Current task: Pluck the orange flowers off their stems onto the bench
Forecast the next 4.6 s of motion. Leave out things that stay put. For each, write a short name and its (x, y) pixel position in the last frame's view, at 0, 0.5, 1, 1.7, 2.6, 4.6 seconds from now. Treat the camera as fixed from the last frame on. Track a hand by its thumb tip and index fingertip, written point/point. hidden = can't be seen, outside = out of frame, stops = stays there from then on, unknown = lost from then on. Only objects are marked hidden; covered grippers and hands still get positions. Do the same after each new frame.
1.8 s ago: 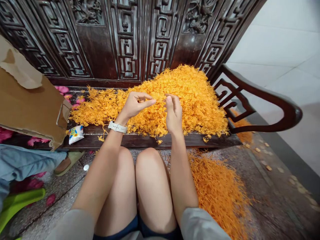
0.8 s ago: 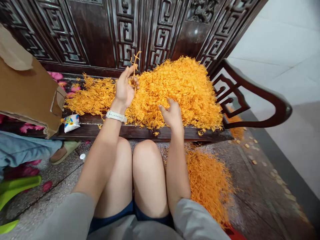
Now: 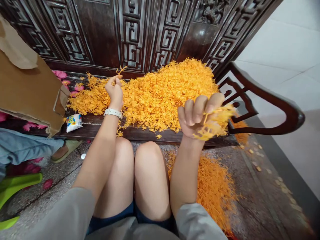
orange flower stem: (120, 73) (99, 51) (137, 74) (146, 90) (167, 103) hidden
left hand: (130, 73)/(129, 78) (120, 66)/(107, 57) (151, 82)/(155, 86) (151, 79)/(148, 88) (170, 109)/(166, 104) (154, 102)/(154, 102)
right hand: (191, 103)/(182, 96) (176, 97)/(178, 98) (188, 99)/(189, 100) (180, 163)/(163, 166) (171, 97)/(170, 103) (128, 110)/(138, 119)

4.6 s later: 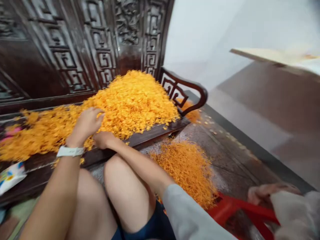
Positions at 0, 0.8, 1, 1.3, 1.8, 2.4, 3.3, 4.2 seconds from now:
orange flower stem: hidden (82, 107) (83, 118) (91, 113) (89, 117) (57, 117) (94, 109) hidden
left hand: (106, 114)/(107, 114) (67, 94)/(85, 100) (72, 94)/(87, 96) (89, 108)/(89, 100) (79, 103)/(74, 104) (41, 100)/(43, 106) (88, 104)/(81, 104) unknown
right hand: (81, 131)/(95, 135) (99, 130)/(102, 131) (98, 142)/(96, 140) (108, 125)/(113, 127) (103, 132)/(108, 135) (120, 168)/(122, 169) (110, 116)/(109, 117) (118, 152)/(123, 153)

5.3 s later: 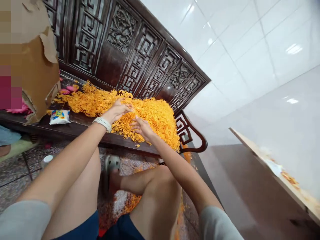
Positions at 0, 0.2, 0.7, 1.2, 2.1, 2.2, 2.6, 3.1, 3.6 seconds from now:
orange flower stem: (131, 112) (132, 108) (119, 105) (123, 107) (128, 109) (129, 109) (129, 109) (128, 110) (117, 96)
left hand: (132, 110)/(128, 98) (135, 107)/(129, 98) (122, 103)/(116, 97) unknown
right hand: (135, 114)/(133, 120) (133, 109)/(132, 114) (121, 106)/(121, 110) (102, 129)/(102, 130) (131, 112)/(133, 111) (131, 113)/(133, 113) (132, 115)/(133, 113) (130, 115)/(131, 116) (119, 124)/(122, 130)

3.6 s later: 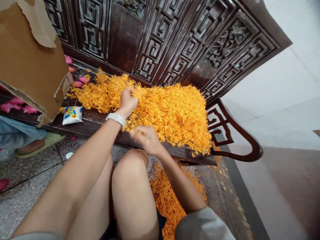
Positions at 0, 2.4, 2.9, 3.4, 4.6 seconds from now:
orange flower stem: (131, 88) (126, 115) (148, 103) hidden (141, 92)
left hand: (138, 101)/(136, 93) (138, 90)/(138, 93) (151, 106)/(147, 108) unknown
right hand: (133, 129)/(136, 137) (195, 95)/(192, 91) (148, 107)/(152, 109) (139, 135)/(136, 129) (144, 113)/(150, 122)

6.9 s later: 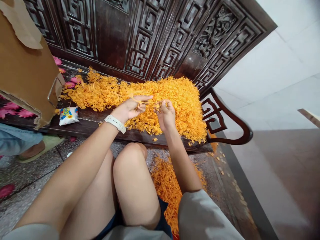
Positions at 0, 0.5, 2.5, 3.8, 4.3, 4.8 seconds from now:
orange flower stem: (146, 103) hidden (151, 124) (148, 109) (144, 85) (154, 99)
right hand: (163, 100)/(162, 104) (166, 94)/(165, 101) unknown

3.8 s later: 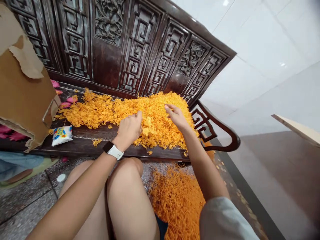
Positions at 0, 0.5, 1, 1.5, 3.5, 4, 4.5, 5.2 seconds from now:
orange flower stem: (140, 123) (135, 102) (145, 114) (137, 106) (149, 117) (156, 123) (160, 125) (157, 126)
left hand: (137, 124)/(141, 118) (147, 122)/(143, 102) (152, 115)/(148, 101) (150, 116)/(141, 97) (151, 113)/(151, 113) (163, 123)/(159, 125) (167, 127)/(162, 129) (163, 118)/(150, 129)
right hand: (165, 107)/(164, 107) (164, 114)/(165, 118) (152, 123)/(152, 119) (157, 115)/(155, 117) unknown

